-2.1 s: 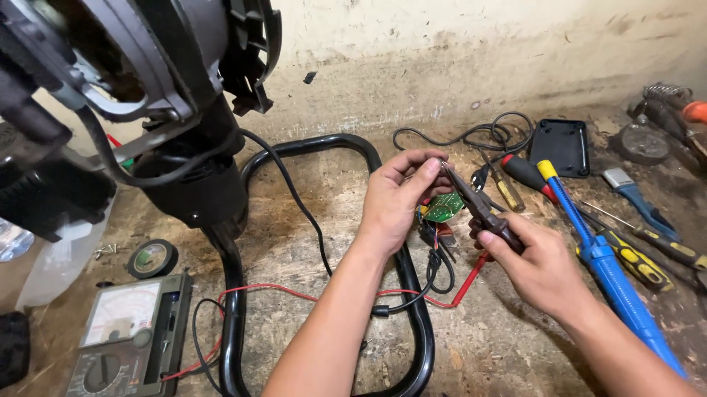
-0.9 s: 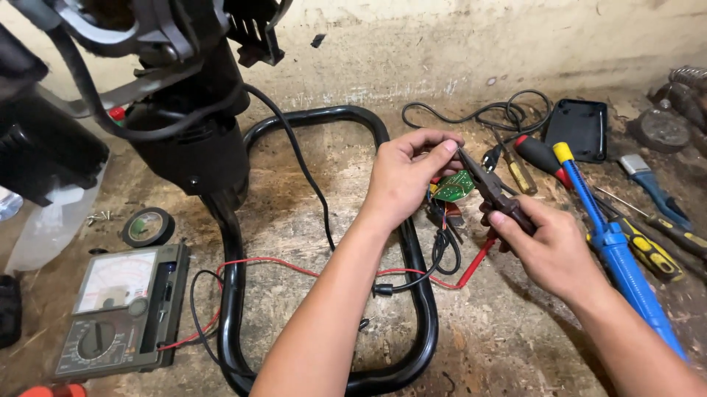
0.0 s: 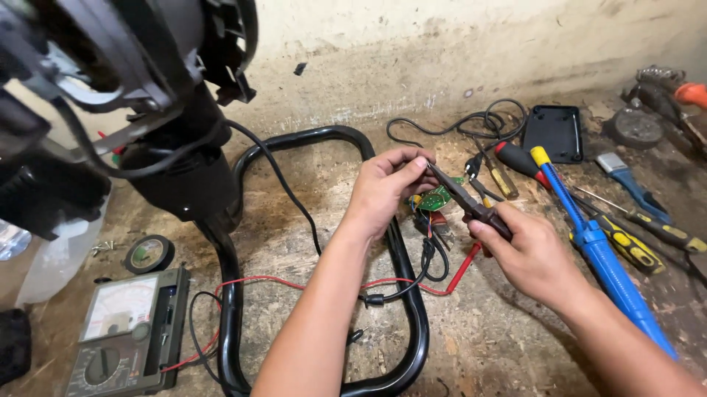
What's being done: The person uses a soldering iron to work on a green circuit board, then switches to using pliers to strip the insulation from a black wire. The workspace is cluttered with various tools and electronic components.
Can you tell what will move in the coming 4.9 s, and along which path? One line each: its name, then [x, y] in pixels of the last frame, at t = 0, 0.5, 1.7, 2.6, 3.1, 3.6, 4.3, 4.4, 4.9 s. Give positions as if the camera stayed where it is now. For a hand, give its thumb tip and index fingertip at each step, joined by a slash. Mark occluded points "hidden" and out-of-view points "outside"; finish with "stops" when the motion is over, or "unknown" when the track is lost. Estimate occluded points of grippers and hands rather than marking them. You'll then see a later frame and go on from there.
left hand: [425, 163]/[432, 159] [425, 157]/[431, 151] [428, 156]/[434, 149] [428, 152]/[435, 145] [431, 157]/[439, 149] [430, 159]/[438, 153] [423, 148]/[425, 138] [424, 153]/[429, 143] [434, 161]/[434, 150]
right hand: [473, 227]/[502, 242] [472, 227]/[483, 233] [471, 227]/[483, 226] [476, 218]/[473, 231] [480, 221]/[466, 232] [482, 219]/[470, 241] [473, 224]/[474, 232] [466, 228]/[477, 226] [469, 229]/[479, 200]

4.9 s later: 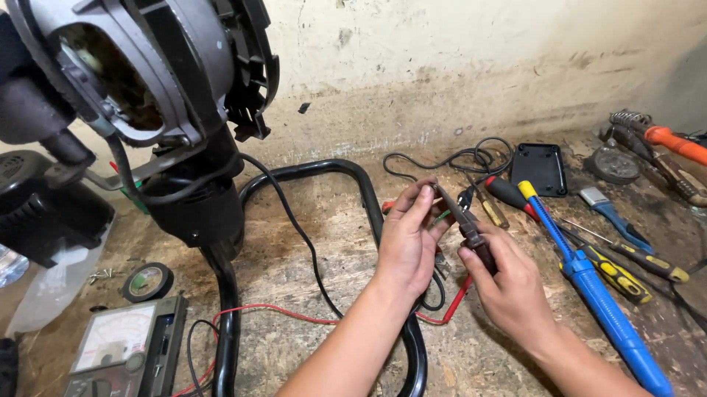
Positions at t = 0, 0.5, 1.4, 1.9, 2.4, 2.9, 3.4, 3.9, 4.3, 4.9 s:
dark long-nose pliers: [468, 229] [478, 226] [478, 226] [469, 242] [402, 242] [412, 230] [410, 230] [411, 232] [402, 231] [404, 232]
tiny component with metal leads: [433, 187] [442, 185] [445, 188] [436, 200] [367, 194] [368, 190] [374, 190] [373, 188] [361, 181] [364, 187]
left hand: [430, 192]/[429, 182] [439, 189]/[439, 177] [440, 192]/[440, 182] [437, 207]/[435, 196] [365, 196]/[364, 188] [366, 195]/[363, 188] [373, 199]/[372, 188] [374, 198]/[371, 188] [358, 186]/[357, 172] [362, 189]/[360, 179]
right hand: [464, 256]/[473, 229] [472, 251]/[482, 245] [474, 250]/[484, 239] [460, 258]/[464, 255] [394, 259]/[406, 267] [409, 253]/[412, 238] [408, 254]/[409, 245] [408, 254]/[412, 255] [409, 253]/[394, 248] [416, 248]/[400, 255]

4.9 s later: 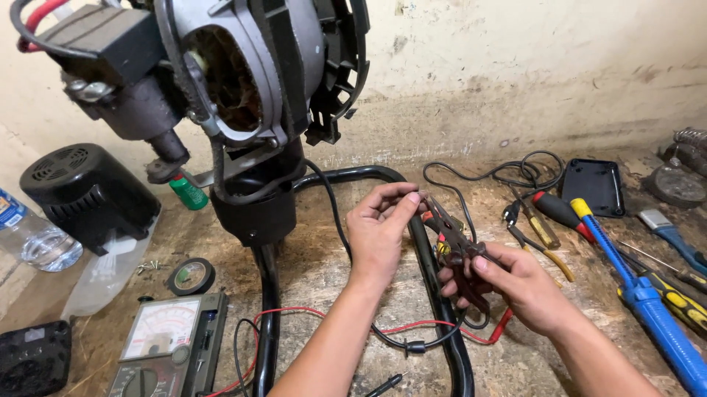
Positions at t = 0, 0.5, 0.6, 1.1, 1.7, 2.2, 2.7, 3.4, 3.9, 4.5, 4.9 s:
right hand: [472, 262]/[450, 268] [471, 264]/[450, 268] [470, 264]/[450, 266] [472, 263]/[450, 271] [470, 262]/[451, 268] [471, 260]/[462, 277] [478, 258]/[467, 277] [473, 265]/[450, 271] [473, 264]/[454, 276] stops

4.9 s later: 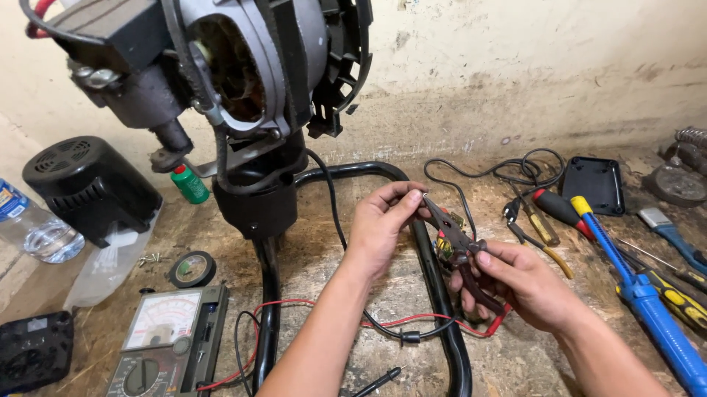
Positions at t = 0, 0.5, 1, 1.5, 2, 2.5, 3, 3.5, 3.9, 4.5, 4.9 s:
dark long-nose pliers: [458, 243] [459, 244] [458, 243] [457, 243] [456, 244] [454, 243] [456, 240] [459, 237] [531, 198] [481, 216] [481, 216]
tiny component with metal leads: [422, 194] [423, 194] [421, 196] [420, 196] [419, 196] [418, 193] [415, 192] [423, 192] [414, 194] [451, 226] [479, 220]
left hand: [421, 196]/[424, 188] [419, 197]/[422, 189] [420, 197]/[423, 190] [420, 197]/[421, 190] [419, 197]/[422, 190] [416, 195]/[420, 187] [410, 192]/[413, 186] [419, 194]/[420, 187] [410, 195]/[412, 188] [449, 226]/[447, 214] [476, 220]/[473, 210]
right hand: [477, 258]/[457, 274] [477, 258]/[458, 273] [474, 258]/[455, 274] [470, 256]/[456, 273] [469, 256]/[462, 276] [469, 257]/[455, 274] [466, 257]/[450, 258] [465, 254]/[453, 257] [536, 213]/[546, 227] [600, 213]/[596, 202] [526, 235]/[544, 223]

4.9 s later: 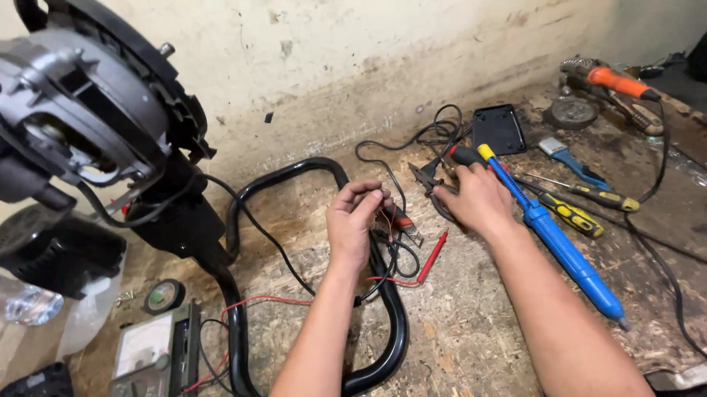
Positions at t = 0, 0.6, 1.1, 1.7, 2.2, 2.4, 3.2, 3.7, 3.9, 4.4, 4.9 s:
red and black utility knife: [399, 217] [399, 217] [400, 185] [422, 198] [435, 203] [437, 201] [405, 192] stops
green circuit board: [388, 221] [388, 221] [367, 207] [352, 196] stops
tiny component with metal leads: [382, 192] [360, 187] [344, 183] [358, 181] [394, 191] [398, 193] [388, 191] [391, 193] [388, 196] [393, 192] [393, 193]
left hand: [379, 193]/[376, 184] [330, 187]/[332, 187] [339, 183]/[343, 182] [355, 182]/[358, 182] [391, 190]/[390, 184] [394, 192]/[395, 186] [384, 191]/[383, 188] [384, 193]/[383, 188] [383, 196]/[383, 194] [389, 195]/[388, 191] [391, 195]/[389, 191]
right hand: [438, 192]/[456, 178] [425, 187]/[420, 177] [416, 191]/[424, 175] [429, 166]/[416, 167] [406, 193]/[407, 191] [407, 189]/[408, 189] [402, 197]/[395, 194] stops

